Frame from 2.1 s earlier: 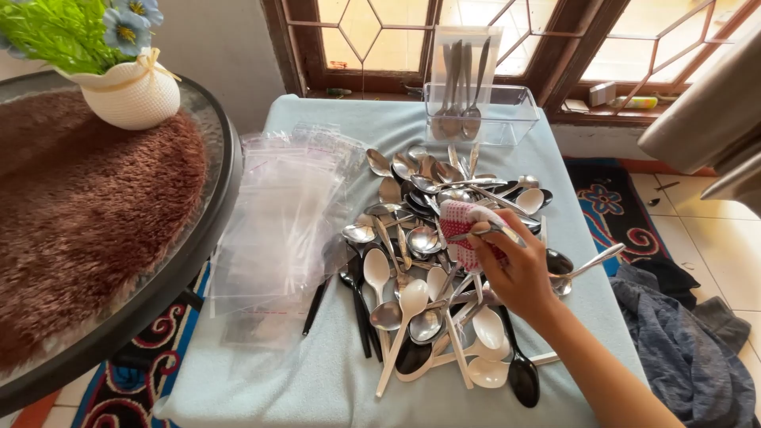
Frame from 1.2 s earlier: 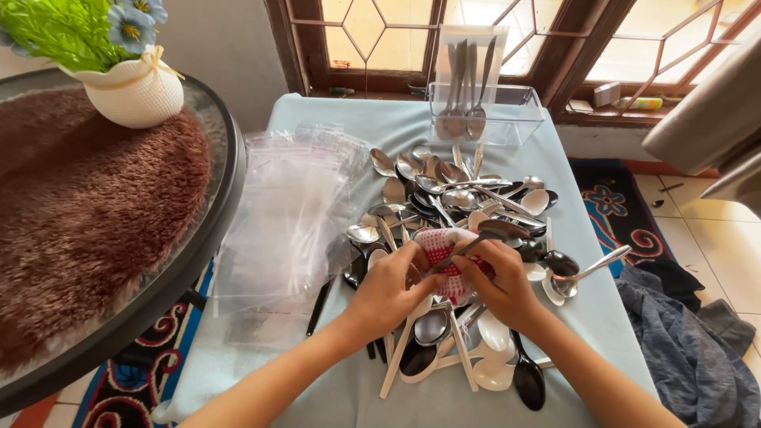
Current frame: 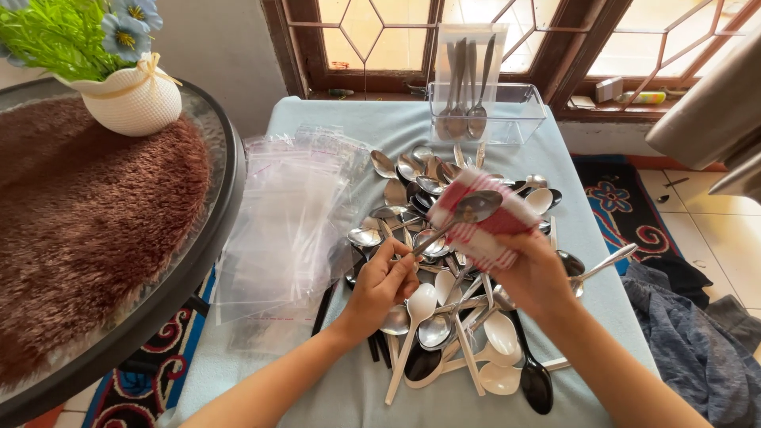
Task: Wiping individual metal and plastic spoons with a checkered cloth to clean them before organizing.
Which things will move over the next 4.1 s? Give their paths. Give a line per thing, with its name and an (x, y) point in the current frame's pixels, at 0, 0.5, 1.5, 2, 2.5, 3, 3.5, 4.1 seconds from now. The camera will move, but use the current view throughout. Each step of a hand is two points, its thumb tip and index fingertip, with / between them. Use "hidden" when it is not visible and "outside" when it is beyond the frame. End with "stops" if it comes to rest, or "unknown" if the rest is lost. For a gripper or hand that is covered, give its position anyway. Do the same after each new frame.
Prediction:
red and white checkered cloth: (484, 221) (463, 236) (459, 338) (464, 324) (660, 228) (458, 337) (532, 251) (584, 183)
metal spoon: (442, 231) (444, 229) (453, 243) (457, 240) (440, 227) (447, 238) (444, 234) (438, 225)
left hand: (409, 259)/(417, 262) (412, 261)/(409, 271) (418, 277)/(419, 279) (420, 273)/(423, 275) (413, 262)/(417, 268) (418, 275)/(417, 271) (415, 265)/(420, 269) (412, 264)/(423, 258)
right hand: (494, 240)/(489, 211) (481, 252)/(460, 216) (419, 311)/(405, 294) (436, 274)/(430, 271) (665, 163)/(700, 160) (404, 310)/(396, 296) (513, 207)/(509, 204) (583, 177)/(592, 148)

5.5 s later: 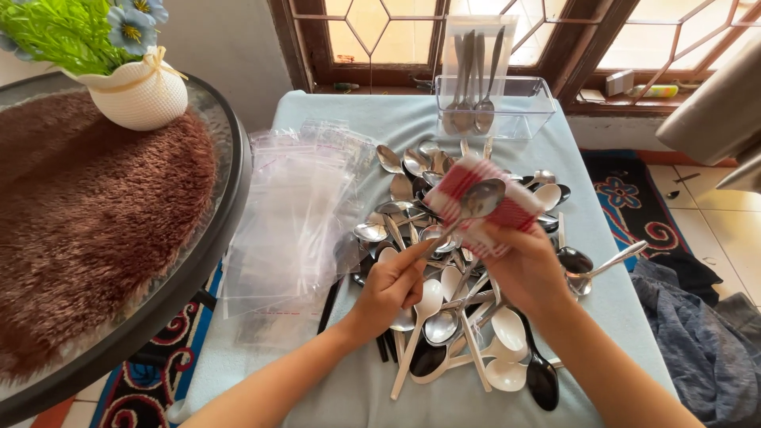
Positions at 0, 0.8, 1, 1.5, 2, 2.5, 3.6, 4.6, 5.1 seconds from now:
red and white checkered cloth: (482, 208) (466, 224) (508, 196) (506, 193) (507, 197) (480, 212) (442, 227) (466, 211) (485, 197)
metal spoon: (452, 226) (455, 232) (466, 237) (459, 234) (451, 224) (448, 224) (420, 219) (440, 235) (450, 231)
left hand: (418, 265)/(440, 243) (421, 271)/(440, 245) (423, 272)/(446, 254) (417, 264)/(439, 247) (414, 258)/(435, 241) (415, 261)/(435, 239) (408, 252)/(420, 223) (423, 269)/(439, 240) (424, 268)/(440, 241)
right hand: (489, 230)/(493, 200) (476, 247)/(469, 217) (504, 235)/(513, 194) (501, 231)/(513, 187) (500, 236)/(516, 196) (485, 244)/(488, 210) (463, 246)/(436, 216) (482, 240)/(453, 203) (496, 227)/(469, 190)

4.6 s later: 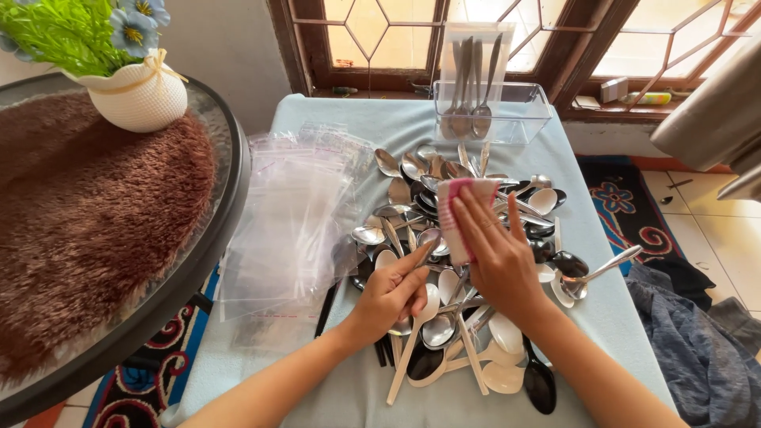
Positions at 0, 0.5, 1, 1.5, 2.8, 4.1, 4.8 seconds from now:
red and white checkered cloth: (464, 214) (483, 201) (472, 211) (440, 231) (461, 217) (417, 258) (436, 232)
metal spoon: (438, 238) (448, 234) (439, 230) (426, 229) (434, 230) (434, 211) (420, 217)
left hand: (421, 272)/(436, 242) (421, 271)/(437, 244) (417, 266)/(433, 238) (416, 263)/(430, 236) (411, 260)/(428, 233) (405, 246)/(423, 231) (374, 229)/(420, 220)
right hand: (479, 243)/(451, 206) (493, 229)/(466, 193) (482, 242)/(458, 204) (458, 253)/(427, 220) (475, 244)/(447, 206) (434, 277)/(396, 257) (448, 256)/(411, 232)

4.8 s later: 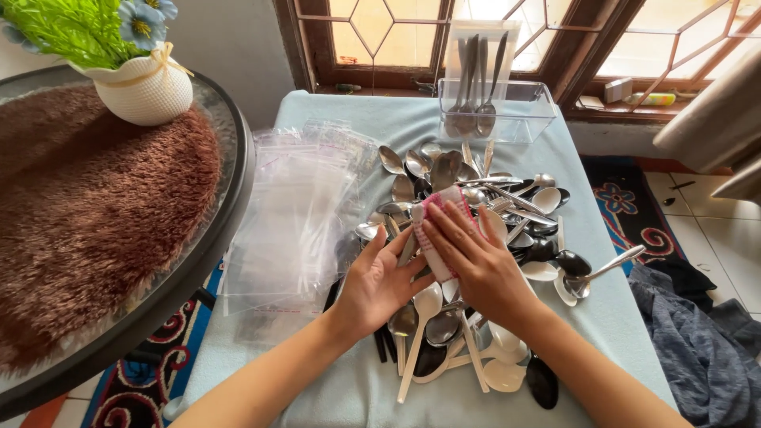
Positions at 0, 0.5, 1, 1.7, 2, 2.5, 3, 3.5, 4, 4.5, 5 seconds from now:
red and white checkered cloth: (442, 229) (426, 241) (440, 231) (419, 254) (423, 247) (422, 255) (414, 257) (428, 240) (443, 228) (472, 207) (496, 192)
metal spoon: (426, 214) (437, 209) (435, 224) (431, 208) (431, 208) (437, 212) (430, 209) (438, 211) (437, 220) (439, 239) (445, 233)
left hand: (380, 225)/(426, 217) (378, 225)/(430, 220) (395, 235)/(434, 225) (372, 223)/(427, 221) (373, 227)/(431, 221) (385, 237)/(430, 225) (370, 228)/(430, 219) (377, 234)/(429, 224) (406, 241)/(433, 224) (430, 266)/(445, 239) (430, 265)/(448, 235)
right hand: (454, 253)/(417, 229) (439, 268)/(402, 251) (451, 255)/(415, 235) (440, 276)/(399, 259) (438, 280)/(400, 257) (444, 279)/(398, 259) (436, 278)/(395, 264) (451, 267)/(408, 246) (462, 249)/(425, 230) (488, 237)/(450, 205) (509, 224)/(473, 187)

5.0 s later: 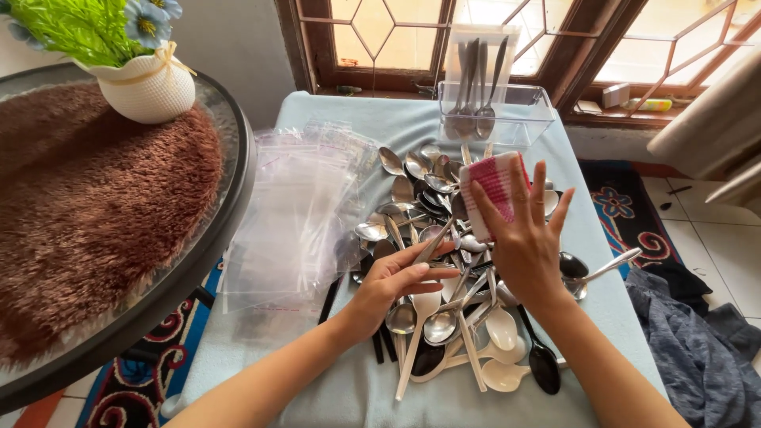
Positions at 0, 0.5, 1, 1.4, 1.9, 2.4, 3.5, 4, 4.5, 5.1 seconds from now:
red and white checkered cloth: (495, 194) (485, 201) (480, 203) (488, 199) (453, 219) (448, 227) (476, 210) (451, 227) (466, 213) (454, 223)
metal spoon: (444, 233) (441, 233) (445, 237) (447, 237) (431, 241) (426, 248) (443, 241) (432, 245) (437, 242) (431, 245)
left hand: (428, 265)/(446, 235) (429, 265)/(444, 233) (433, 270)/(447, 236) (434, 272)/(447, 239) (431, 269)/(437, 234) (431, 271)/(438, 232) (438, 280)/(450, 240) (436, 275)/(447, 242) stops
right hand: (507, 225)/(471, 188) (491, 232)/(460, 197) (490, 235)/(458, 199) (492, 232)/(464, 190) (467, 249)/(437, 208) (450, 252)/(437, 214) (468, 239)/(461, 199) (460, 255)/(442, 217) (468, 237)/(453, 203) (456, 249)/(445, 213)

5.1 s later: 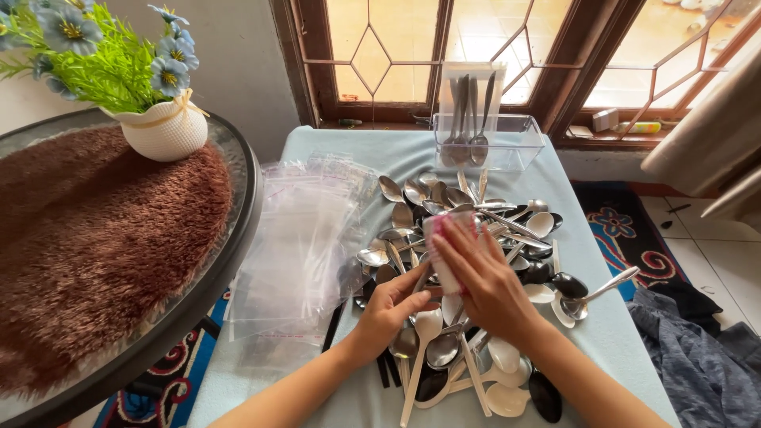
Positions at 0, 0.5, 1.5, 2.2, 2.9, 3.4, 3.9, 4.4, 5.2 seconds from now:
red and white checkered cloth: (449, 247) (460, 238) (420, 272) (426, 268) (470, 229) (487, 221) (466, 241) (440, 248) (463, 240)
metal spoon: (428, 269) (433, 264) (434, 231) (439, 231) (434, 261) (442, 255) (437, 253) (421, 259) (434, 263)
left hand: (431, 294)/(439, 258) (427, 293)/(438, 257) (376, 254)/(429, 250) (384, 258)/(423, 254) (425, 290)/(435, 283) (422, 286)/(435, 281) (424, 284)/(435, 270) (412, 275)/(427, 274) (419, 280)/(439, 271)
right hand: (453, 272)/(440, 238) (461, 265)/(446, 229) (433, 304)/(399, 277) (435, 294)/(405, 270) (471, 259)/(444, 226) (482, 257)/(474, 233) (470, 273)/(464, 226) (452, 277)/(430, 249) (475, 266)/(459, 229)

